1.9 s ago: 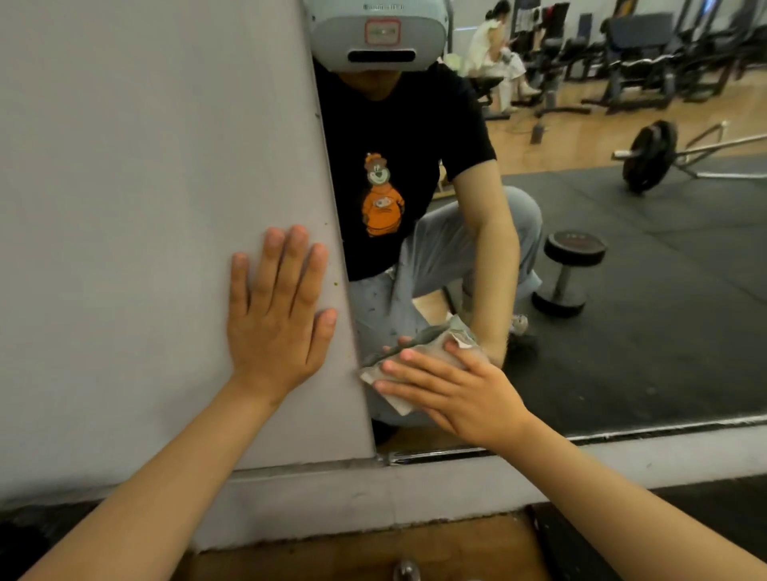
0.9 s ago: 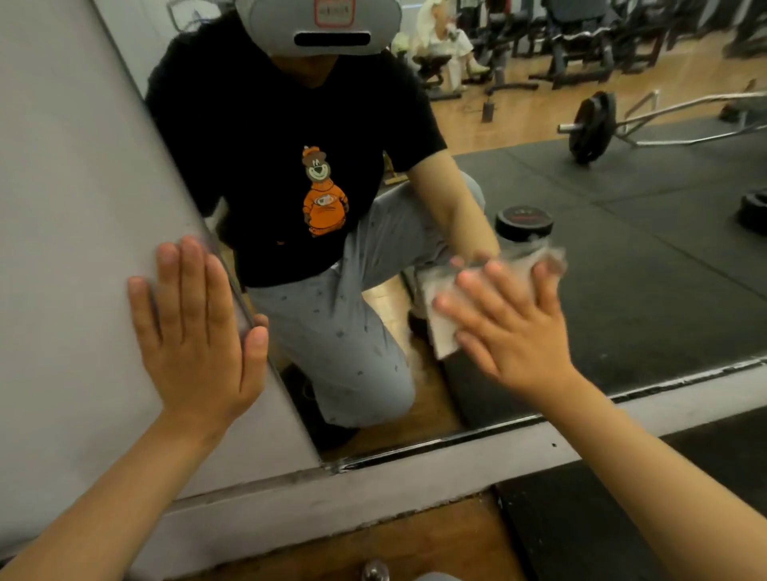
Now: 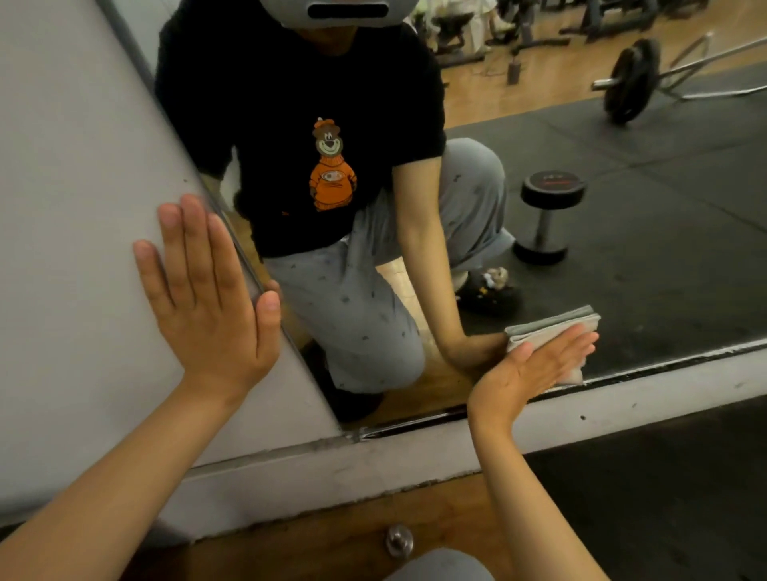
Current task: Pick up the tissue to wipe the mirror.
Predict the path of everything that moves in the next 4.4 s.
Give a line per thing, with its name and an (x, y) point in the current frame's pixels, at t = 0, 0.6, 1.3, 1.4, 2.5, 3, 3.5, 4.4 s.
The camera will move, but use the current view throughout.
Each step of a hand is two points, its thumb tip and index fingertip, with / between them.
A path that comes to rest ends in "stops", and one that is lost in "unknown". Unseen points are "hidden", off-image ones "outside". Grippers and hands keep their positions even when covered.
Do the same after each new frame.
folded white tissue: (552, 347) (335, 371) (506, 296) (491, 297) (547, 373) (621, 249) (633, 248) hidden
left hand: (267, 284)/(205, 215) (259, 288)/(189, 223) (259, 289)/(195, 228) (261, 289)/(197, 228) (266, 279)/(200, 207) (534, 138)/(569, 22) (613, 19)/outside unknown
right hand: (535, 337)/(582, 326) (322, 397)/(289, 379) (467, 326)/(450, 289) (442, 320)/(438, 275) (546, 390)/(517, 368) (570, 264)/(575, 216) (580, 264)/(610, 208) unknown

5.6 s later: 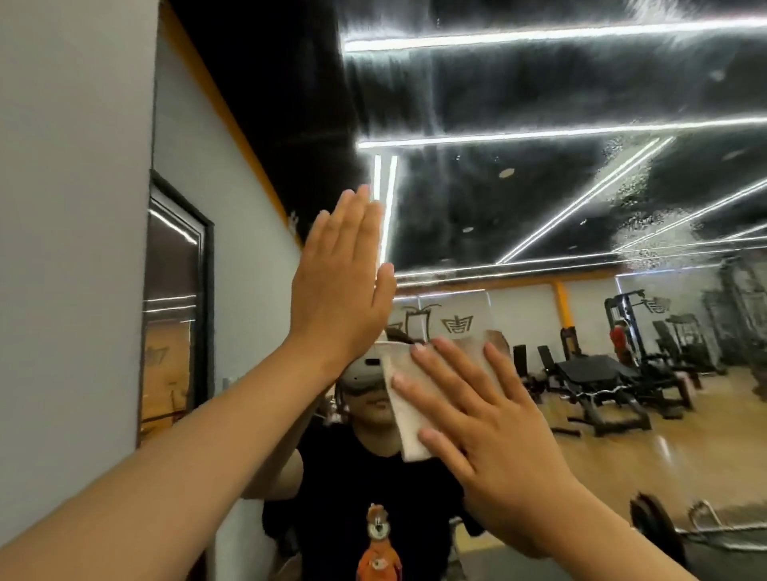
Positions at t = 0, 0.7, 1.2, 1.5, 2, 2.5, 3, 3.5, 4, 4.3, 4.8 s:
folded white tissue: (443, 395) (430, 90) outside outside outside outside outside outside outside outside outside
left hand: (384, 256)/(371, 196) (370, 69)/(362, 70) outside outside outside outside outside outside outside outside outside
right hand: (427, 419)/(402, 365) (406, 108)/(390, 82) outside outside outside outside outside (593, 16)/outside outside (515, 16)/outside outside

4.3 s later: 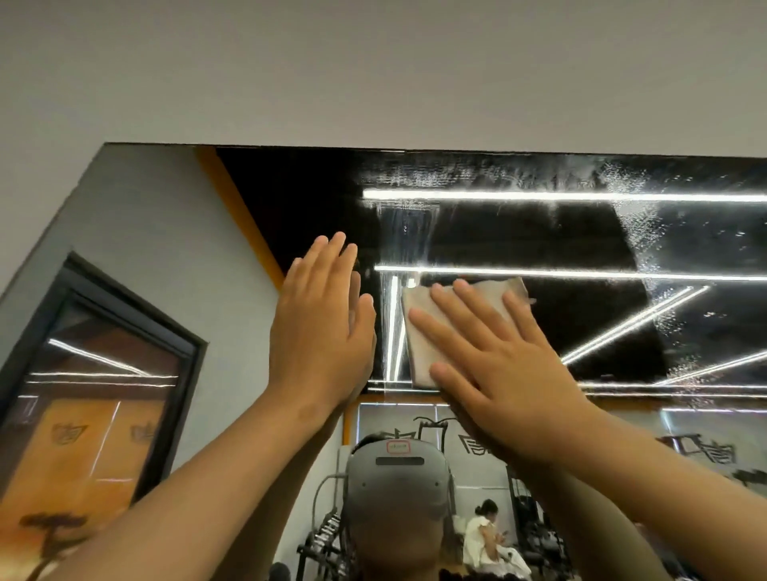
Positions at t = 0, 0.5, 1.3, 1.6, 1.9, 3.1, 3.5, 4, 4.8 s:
folded white tissue: (467, 332) (446, 245) (339, 314) (470, 281) (317, 336) (330, 462) (484, 457) (629, 461) (596, 547)
left hand: (366, 290)/(352, 238) (261, 328)/(264, 273) (243, 333)/(251, 285) (242, 334)/(253, 287) (233, 331)/(249, 289) (252, 520)/(246, 437) (255, 533)/(239, 443) (267, 542)/(245, 447) (285, 557)/(276, 458)
right hand: (433, 364)/(412, 307) (412, 254)/(407, 210) (308, 338)/(297, 288) (435, 285)/(434, 242) (270, 355)/(275, 302) (279, 504)/(280, 429) (446, 492)/(432, 418) (586, 485)/(579, 410) (543, 574)/(531, 477)

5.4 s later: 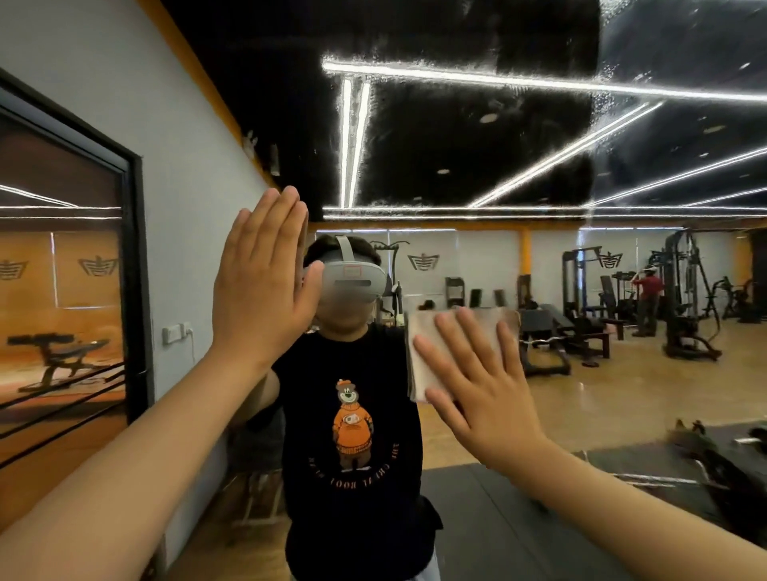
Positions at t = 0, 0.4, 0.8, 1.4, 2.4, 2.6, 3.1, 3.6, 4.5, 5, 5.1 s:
folded white tissue: (465, 355) (436, 280) (395, 210) (375, 244) (376, 383) (394, 383) (553, 356) (533, 541) (459, 434) (435, 506) (430, 439)
left hand: (314, 253)/(294, 195) (313, 255)/(292, 197) (267, 321)/(244, 260) (279, 341)/(250, 281) (327, 413)/(304, 361) (328, 414)/(298, 364) (329, 416)/(300, 362) (329, 412)/(296, 364) (293, 483)/(264, 423) (301, 491)/(281, 435) (301, 490)/(279, 434)
right hand: (431, 383)/(422, 331) (405, 311)/(395, 255) (356, 232)/(358, 179) (343, 271)/(335, 218) (356, 414)/(338, 363) (378, 412)/(359, 362) (525, 378)/(516, 330) (511, 568)/(489, 520) (428, 460)/(413, 406) (417, 535)/(387, 493) (407, 466)/(385, 418)

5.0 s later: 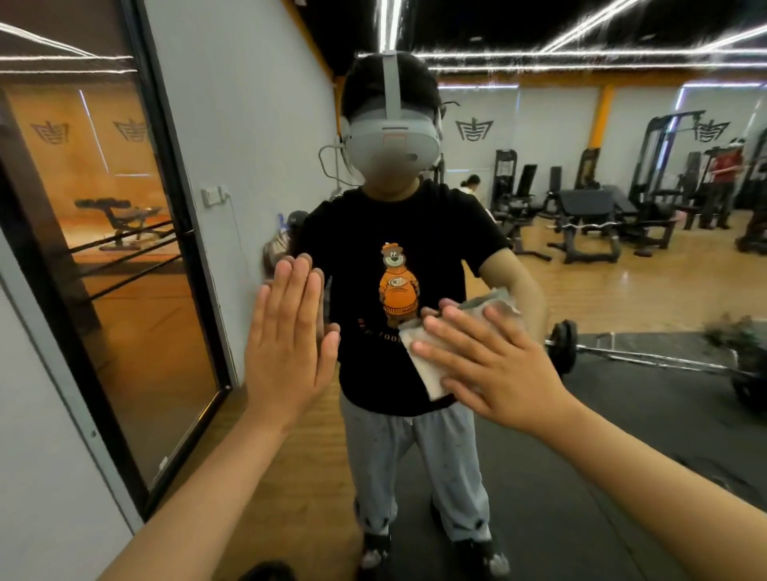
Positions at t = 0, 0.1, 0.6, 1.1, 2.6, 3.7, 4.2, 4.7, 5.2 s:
folded white tissue: (463, 344) (465, 280) (384, 253) (408, 330) (619, 367) (541, 308) (535, 320) (471, 427) (465, 414)
left hand: (330, 319)/(307, 265) (329, 318)/(305, 263) (327, 326)/(298, 270) (319, 325)/(308, 279) (369, 391)/(348, 342) (367, 393)/(353, 342) (373, 395)/(343, 343) (372, 473)/(341, 438) (365, 476)/(337, 439)
right hand: (441, 367)/(415, 329) (438, 305)/(417, 255) (351, 276)/(335, 218) (382, 348)/(362, 304) (571, 374)/(581, 330) (519, 328)/(503, 281) (500, 349)/(496, 298) (449, 460)/(432, 413) (438, 440)/(423, 385)

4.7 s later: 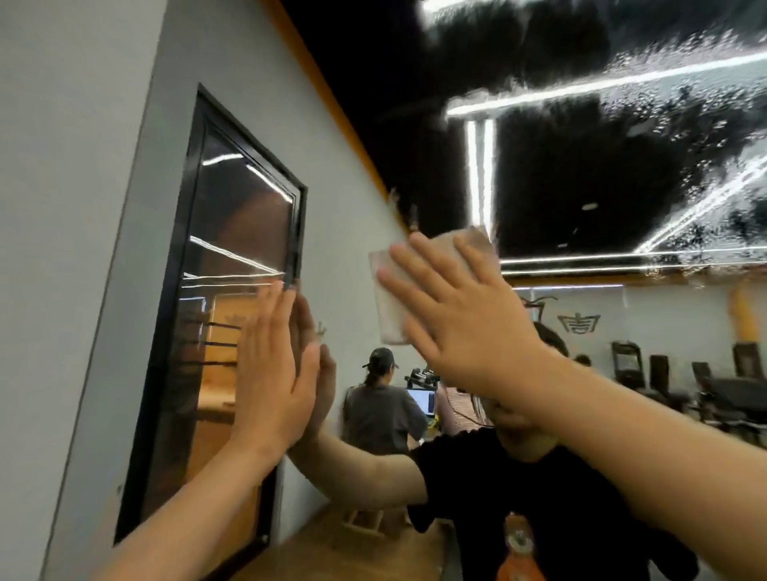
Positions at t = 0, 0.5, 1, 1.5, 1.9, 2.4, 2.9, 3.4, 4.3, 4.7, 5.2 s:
folded white tissue: (434, 285) (417, 245) (354, 191) (332, 250) (441, 109) (468, 210) (521, 268) (629, 366) (292, 326) (329, 426) (427, 378)
left hand: (312, 335)/(290, 286) (303, 337)/(287, 291) (291, 339)/(272, 290) (290, 337)/(266, 289) (295, 334)/(279, 290) (311, 338)/(290, 287) (353, 401)/(317, 348) (351, 401)/(315, 350) (255, 427)/(231, 380) (254, 425)/(233, 379) (267, 422)/(232, 379)
right hand: (403, 320)/(389, 268) (383, 270)/(375, 221) (322, 208)/(318, 164) (309, 277)/(293, 232) (405, 127)/(407, 83) (422, 236)/(431, 185) (483, 295)/(471, 244) (570, 390)/(573, 318) (256, 351)/(249, 299) (314, 467)/(298, 412) (384, 406)/(380, 344)

